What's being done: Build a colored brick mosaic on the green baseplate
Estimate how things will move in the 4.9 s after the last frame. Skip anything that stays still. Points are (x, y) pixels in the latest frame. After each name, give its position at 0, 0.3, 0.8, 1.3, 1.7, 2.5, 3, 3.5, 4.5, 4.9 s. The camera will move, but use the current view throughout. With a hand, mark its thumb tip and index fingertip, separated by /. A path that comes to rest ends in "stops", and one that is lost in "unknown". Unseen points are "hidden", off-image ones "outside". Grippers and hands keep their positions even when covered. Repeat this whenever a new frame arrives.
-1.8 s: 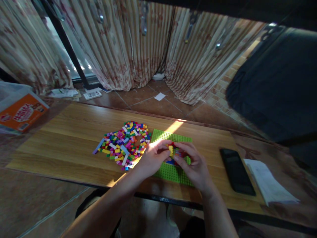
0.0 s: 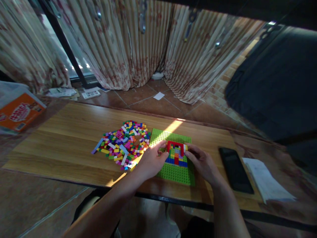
long yellow brick: hidden hidden hidden (134, 166) (146, 153) (192, 145) (185, 154) (178, 149) (173, 145) (174, 146)
left hand: (168, 153)/(170, 143) (161, 145)/(161, 136) (129, 126)/(128, 122) (133, 130)/(133, 127) (144, 136)/(145, 133) (160, 148)/(162, 145) (161, 149)/(163, 145) (161, 150)/(165, 145) (167, 153)/(170, 143) (168, 155)/(172, 142)
right hand: (187, 152)/(184, 145) (199, 144)/(195, 142) (139, 167)/(135, 163) (131, 172)/(132, 162) (146, 158)/(146, 149) (197, 149)/(194, 147) (190, 157)/(187, 156) (183, 151)/(180, 151) (179, 144)/(176, 146) (177, 144)/(177, 144)

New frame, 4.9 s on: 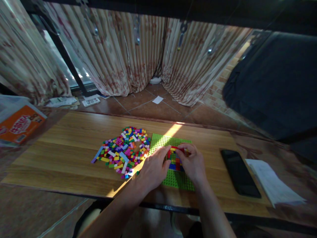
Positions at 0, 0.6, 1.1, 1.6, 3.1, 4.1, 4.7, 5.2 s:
small light blue brick: hidden hidden hidden hidden hidden (188, 148) (173, 156) (179, 153)
left hand: (169, 161)/(172, 147) (172, 161)/(175, 150) (159, 149)/(161, 140) (134, 134)/(136, 130) (134, 138)/(136, 133) (148, 145)/(151, 140) (173, 152)/(175, 161) (171, 150)/(173, 158)
right hand: (178, 149)/(177, 149) (175, 148)/(178, 146) (196, 145)/(194, 143) (143, 176)/(138, 174) (133, 176)/(128, 175) (189, 149)/(189, 147) (175, 159)/(177, 151) (183, 155)/(180, 153)

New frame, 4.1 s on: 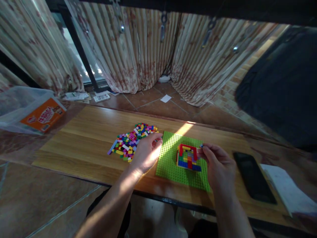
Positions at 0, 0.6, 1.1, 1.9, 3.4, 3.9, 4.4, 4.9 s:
small light blue brick: (202, 146) (187, 153) (193, 151) stops
left hand: (162, 141)/(165, 137) (188, 149)/(190, 158) (186, 147)/(187, 155) (181, 152)/(182, 153) (150, 144)/(153, 145) (158, 146)/(159, 147) stops
right hand: (203, 147)/(203, 146) (189, 156)/(192, 148) (197, 153)/(194, 151) (194, 149)/(192, 149) (196, 148)/(198, 144) stops

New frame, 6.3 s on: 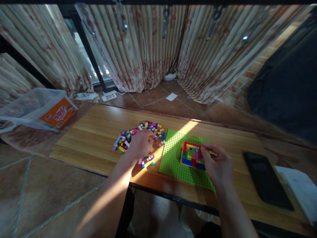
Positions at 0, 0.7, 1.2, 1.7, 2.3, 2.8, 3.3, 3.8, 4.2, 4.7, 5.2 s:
small purple brick: hidden hidden (179, 150) (187, 150) (189, 149) (189, 149) (188, 149) hidden hidden hidden hidden
left hand: (151, 142)/(155, 141) (155, 154)/(154, 156) (177, 152)/(179, 154) (185, 151)/(187, 152) (183, 156)/(185, 146) (184, 158)/(185, 147) (183, 160)/(185, 148) (164, 143)/(163, 145) (165, 141)/(168, 144) (187, 147)/(183, 153) (184, 149)/(182, 156)
right hand: (203, 147)/(201, 147) (203, 147)/(200, 147) (183, 154)/(179, 150) (191, 152)/(187, 149) (190, 148)/(188, 148) (189, 147)/(191, 145) (188, 147)/(190, 145) (194, 146)/(193, 145) (201, 145)/(199, 144) (187, 150)/(185, 147) (188, 150)/(185, 149)

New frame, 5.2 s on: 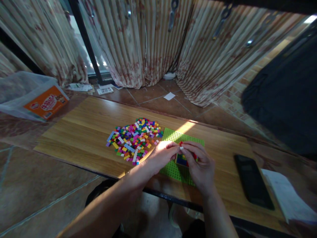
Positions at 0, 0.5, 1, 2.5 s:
left hand: (180, 148)/(177, 156) (176, 150)/(180, 150) (178, 152)/(181, 151) (177, 154)/(182, 148)
right hand: (184, 150)/(181, 148) (188, 148)/(184, 148) (185, 147)/(185, 146) (194, 141)/(187, 141)

